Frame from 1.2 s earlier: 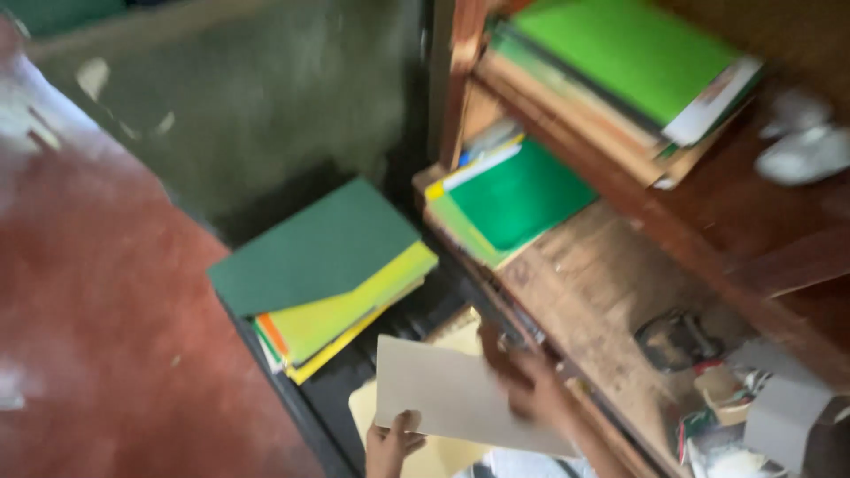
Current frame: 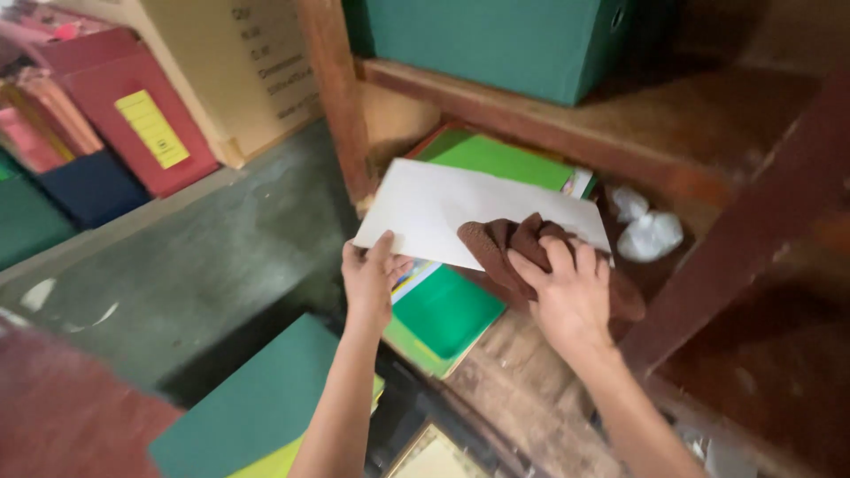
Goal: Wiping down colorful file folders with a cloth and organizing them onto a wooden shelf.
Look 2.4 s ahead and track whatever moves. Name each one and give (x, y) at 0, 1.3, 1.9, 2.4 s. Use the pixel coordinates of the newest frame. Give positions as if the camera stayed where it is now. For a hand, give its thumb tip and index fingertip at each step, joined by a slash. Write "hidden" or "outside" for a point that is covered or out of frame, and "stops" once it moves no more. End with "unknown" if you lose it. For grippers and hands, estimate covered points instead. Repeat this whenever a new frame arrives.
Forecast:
white paper folder: (478, 216) (493, 182) (493, 182) hidden
brown cloth: (529, 255) (494, 213) outside outside
left hand: (387, 237)/(378, 237) (372, 366)/(356, 351) outside outside
right hand: (533, 294)/(511, 253) (484, 227)/(475, 202) outside outside

